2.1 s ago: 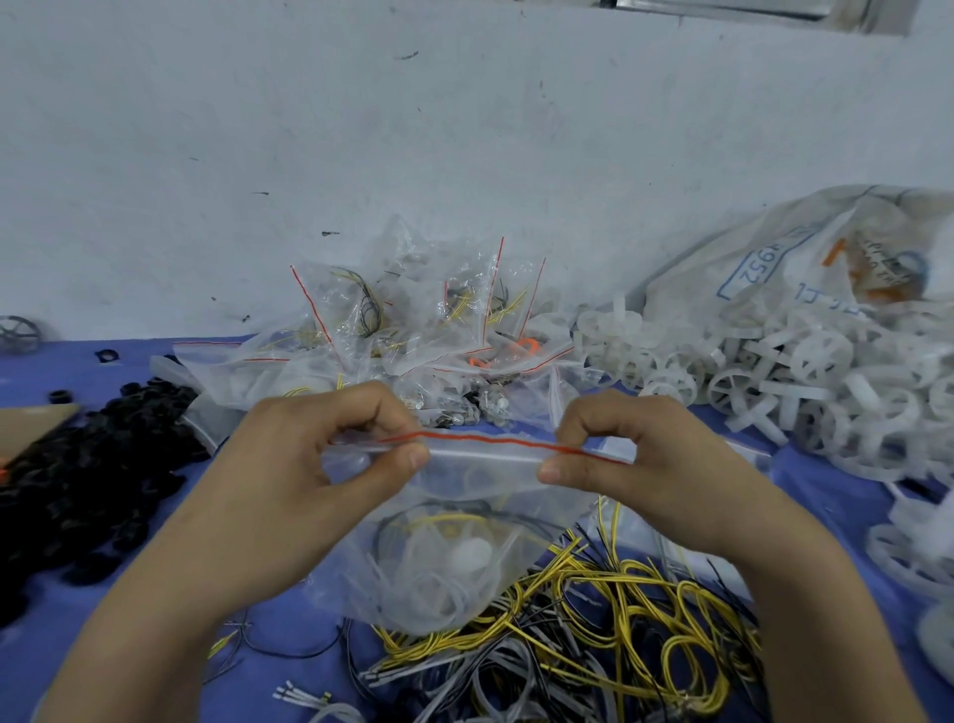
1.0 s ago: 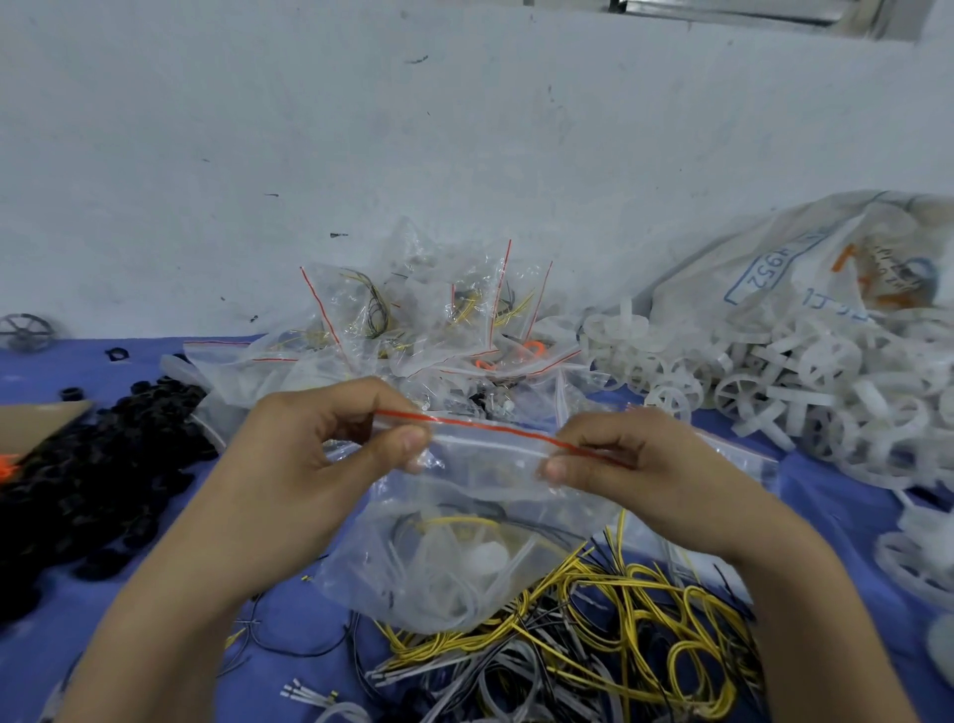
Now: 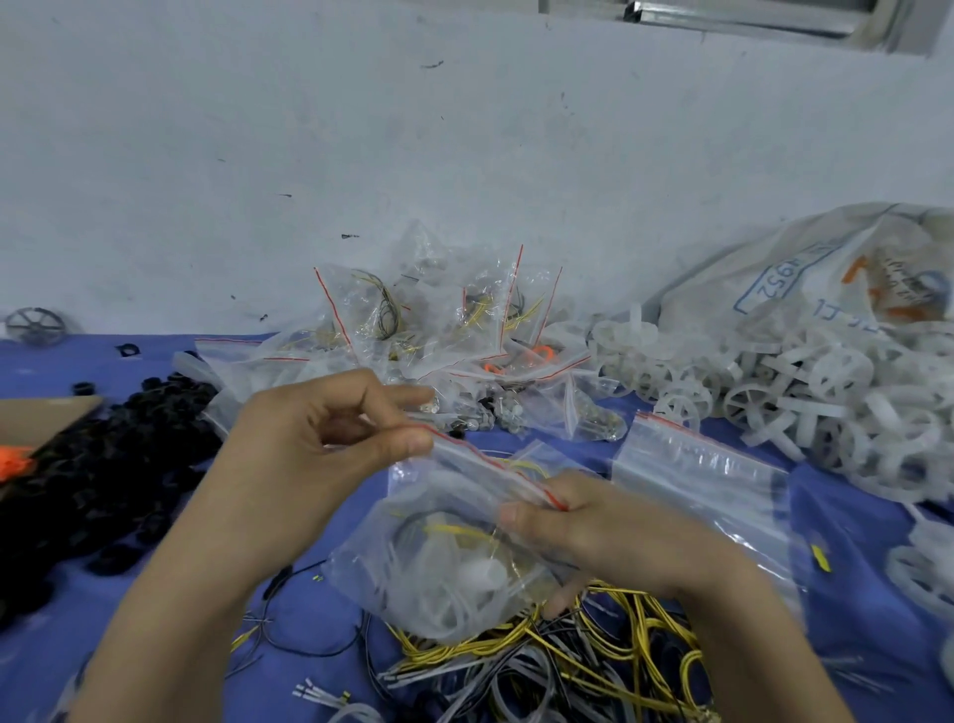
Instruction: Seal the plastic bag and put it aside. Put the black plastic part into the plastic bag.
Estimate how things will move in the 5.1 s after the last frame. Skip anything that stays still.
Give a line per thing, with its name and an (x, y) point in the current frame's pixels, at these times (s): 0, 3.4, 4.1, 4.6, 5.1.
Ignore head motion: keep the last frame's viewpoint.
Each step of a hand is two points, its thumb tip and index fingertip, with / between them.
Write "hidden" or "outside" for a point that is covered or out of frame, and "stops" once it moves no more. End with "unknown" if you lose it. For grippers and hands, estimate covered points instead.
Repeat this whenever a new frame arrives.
clear zip bag of parts with a dark wire loop: (447, 544) (417, 409) stops
clear zip bag with red seal line: (704, 492) (711, 348) (560, 549) (512, 535) (473, 532)
left hand: (425, 448)/(411, 453) (606, 342)/(614, 311) (534, 453)/(586, 441) (437, 430)/(428, 379) (449, 402)/(440, 341)
right hand: (493, 513)/(494, 545) (712, 364)/(718, 351) (555, 425)/(523, 395) (567, 410)/(583, 360) (429, 467)/(452, 471)

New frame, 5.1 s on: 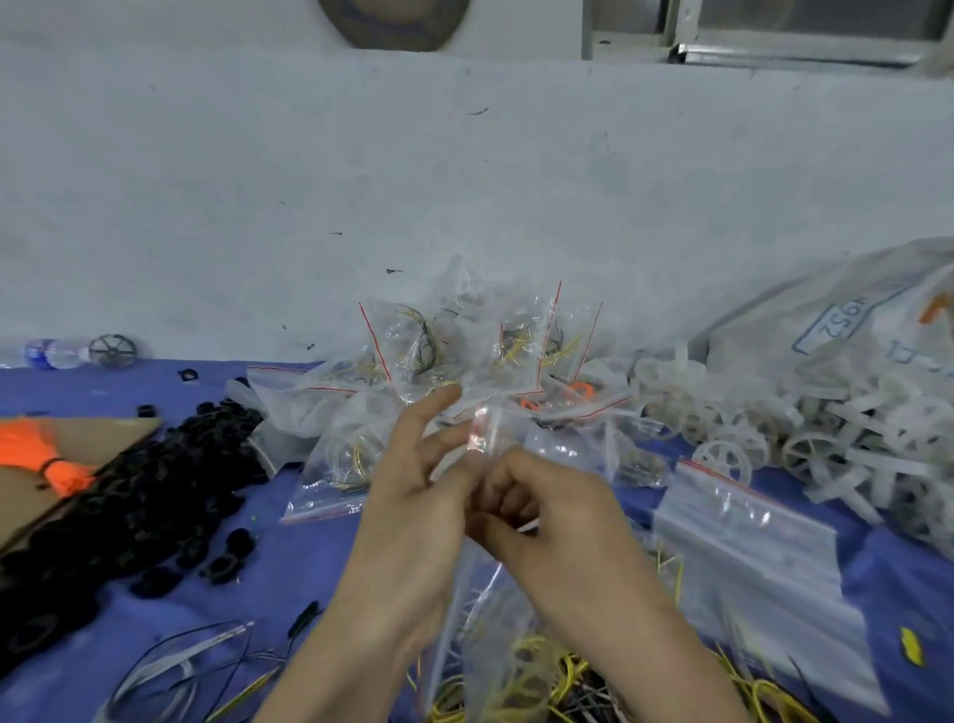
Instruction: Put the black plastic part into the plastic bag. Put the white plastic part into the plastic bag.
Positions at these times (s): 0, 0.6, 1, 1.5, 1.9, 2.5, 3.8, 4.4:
clear zip bag with red seal line: (499, 596) (571, 625) (578, 627) (510, 630) (582, 658) (559, 655) (578, 635) (535, 567)
small black plastic ring: hidden hidden hidden hidden hidden (233, 526) hidden (506, 544)
left hand: (481, 447)/(474, 385) (569, 519)/(586, 470) (561, 521)/(598, 472) (513, 498)/(520, 436) (397, 455)/(395, 437) (228, 545)/(234, 520) (597, 520)/(596, 524) (477, 480)/(472, 484)
right hand: (458, 516)/(481, 524) (539, 487)/(555, 465) (531, 471)/(565, 473) (524, 494)/(563, 496) (561, 538)/(505, 431) (547, 522)/(538, 480) (585, 507)/(543, 429) (686, 419)/(679, 410)

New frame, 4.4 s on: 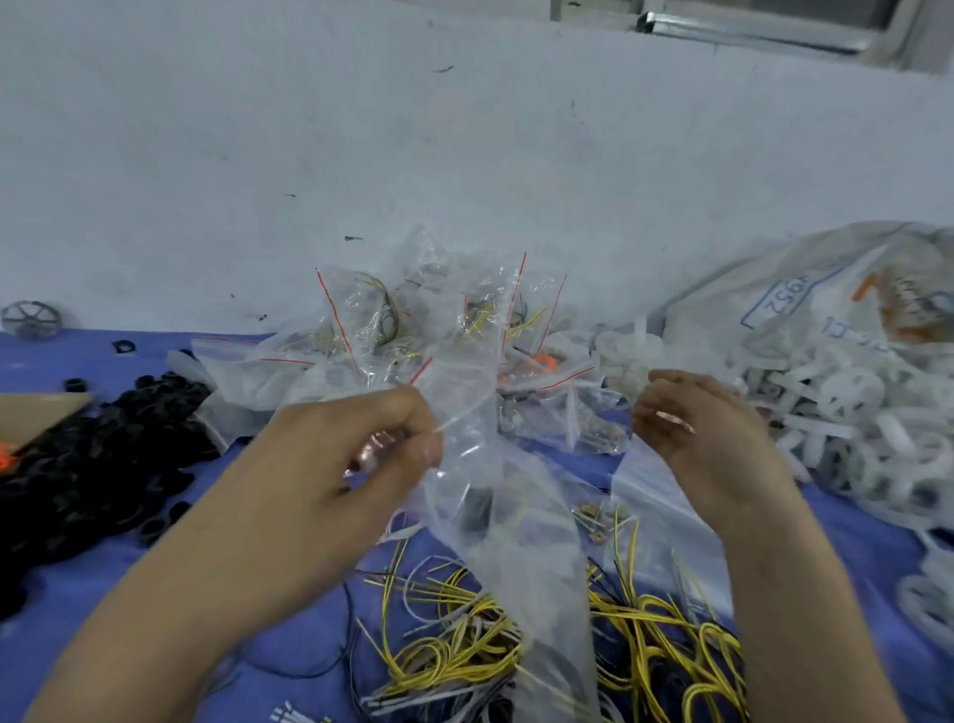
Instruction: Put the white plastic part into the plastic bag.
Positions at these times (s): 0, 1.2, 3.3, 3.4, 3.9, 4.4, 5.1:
clear zip bag with red seal line: (504, 529) (475, 588) (501, 573) (508, 574) (493, 602) (492, 620) (497, 622)
small black plastic ring: (475, 508) (476, 556) hidden hidden hidden hidden hidden
smaller white spoked plastic wheel: hidden outside outside outside (853, 471) (622, 342) (610, 415)
larger white spoked plastic wheel: hidden outside outside outside (873, 506) (826, 302) (742, 363)
bunch of yellow, white and black cables: hidden hidden hidden hidden (682, 616) (662, 685) hidden
left hand: (446, 444)/(440, 451) (488, 485)/(472, 515) (503, 422)/(534, 427) (516, 430)/(558, 447) (525, 447)/(529, 446) (557, 484)/(559, 480) (560, 481)/(556, 502)
right hand: (648, 388)/(642, 379) (686, 302)/(742, 229) (900, 602)/(918, 583) (904, 625)/(918, 585) (805, 491)/(834, 489) (911, 250)/(639, 240) (774, 294)/(656, 334)

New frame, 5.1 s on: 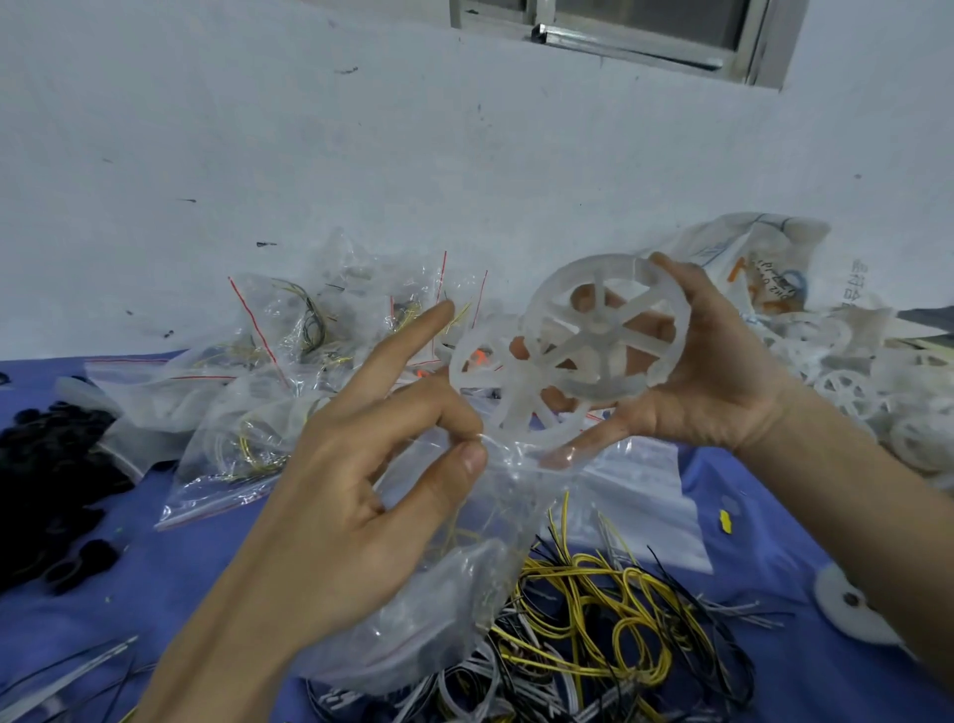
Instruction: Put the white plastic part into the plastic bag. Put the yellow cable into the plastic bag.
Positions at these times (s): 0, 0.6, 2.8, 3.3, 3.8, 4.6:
clear zip bag with red seal line: (440, 574) (427, 565) hidden hidden (324, 560) (298, 613)
smaller white spoked plastic wheel: (514, 380) (503, 426) hidden hidden (384, 571) hidden
larger white spoked plastic wheel: (605, 328) (629, 343) hidden hidden (380, 658) hidden
bunch of yellow, white and black cables: hidden hidden hidden (542, 549) (561, 476) (529, 539)
left hand: (484, 446)/(482, 466) (471, 431)/(476, 454) unknown

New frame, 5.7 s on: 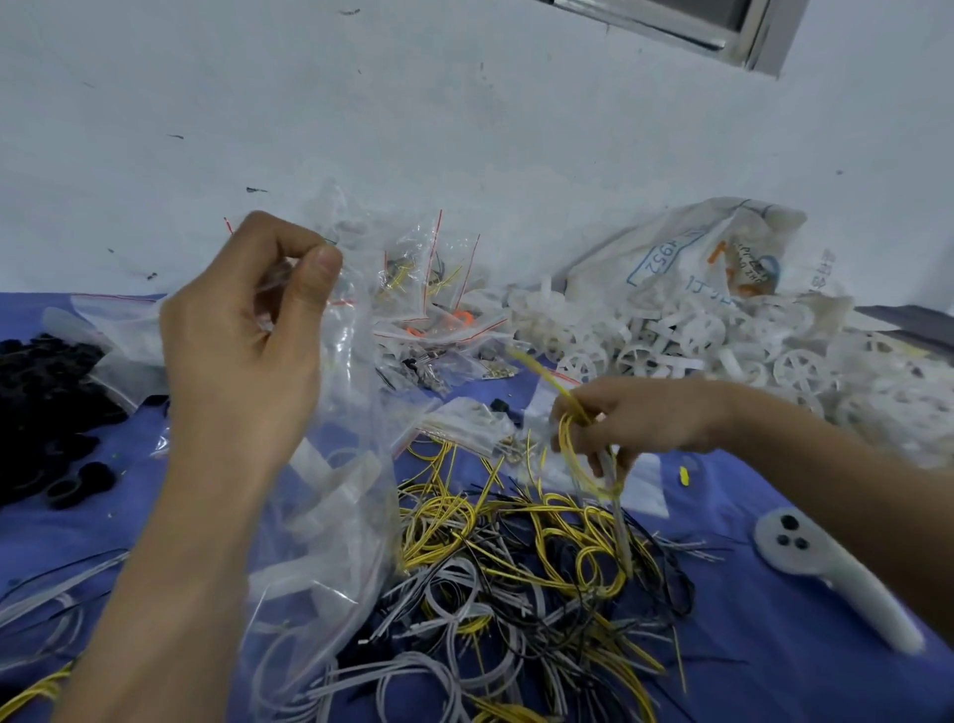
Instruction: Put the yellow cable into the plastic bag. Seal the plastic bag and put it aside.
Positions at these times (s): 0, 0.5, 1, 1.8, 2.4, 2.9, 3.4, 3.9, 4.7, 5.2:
clear zip bag with red seal line: (328, 499) (347, 496) (350, 509) (436, 502) (458, 454) (489, 449) (333, 526) (479, 414) (605, 518) (615, 517)
smaller white spoked plastic wheel: (331, 492) (350, 490) (354, 502) (459, 502) hidden hidden hidden hidden hidden hidden
larger white spoked plastic wheel: (320, 566) (341, 569) (340, 580) (407, 575) hidden hidden hidden hidden hidden hidden
bunch of yellow, white and black cables: (589, 447) (689, 583) (686, 559) (666, 265) (467, 445) (535, 450) (333, 526) (498, 407) (627, 497) (631, 498)
left hand: (325, 241)/(333, 273) (356, 256)/(368, 275) (416, 326)/(401, 328) (507, 361)/(492, 368) (494, 356)/(521, 348) (469, 293)/(448, 306) (360, 355)/(333, 347) (295, 277)/(366, 178) (556, 405)/(547, 412) (578, 414)/(566, 420)
right hand: (571, 441)/(566, 450) (691, 587)/(707, 589) (690, 559)/(702, 574) (630, 249)/(643, 242) (455, 422)/(438, 416) (489, 405)/(487, 406) (474, 459)/(474, 442) (598, 221)/(580, 177) (564, 412)/(581, 418) (584, 407)/(599, 408)

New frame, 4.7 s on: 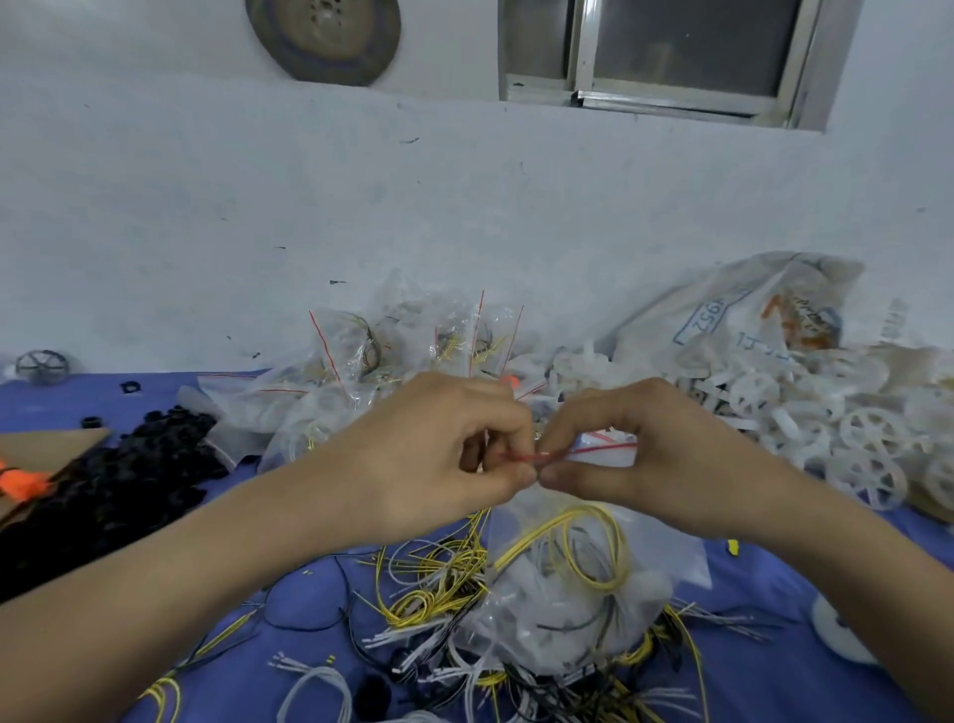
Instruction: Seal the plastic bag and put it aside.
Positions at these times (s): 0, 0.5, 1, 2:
clear zip bag with red seal line: (559, 566) (569, 566) (564, 573) (549, 526)
bunch of yellow, white and black cables: (578, 549) (584, 550) (577, 555) (556, 531)
left hand: (526, 470)/(514, 475) (538, 477)/(526, 482) (542, 487)/(518, 494) (480, 426)/(441, 435)
right hand: (529, 476)/(535, 480) (553, 471)/(558, 473) (537, 476)/(545, 483) (654, 430)/(659, 445)

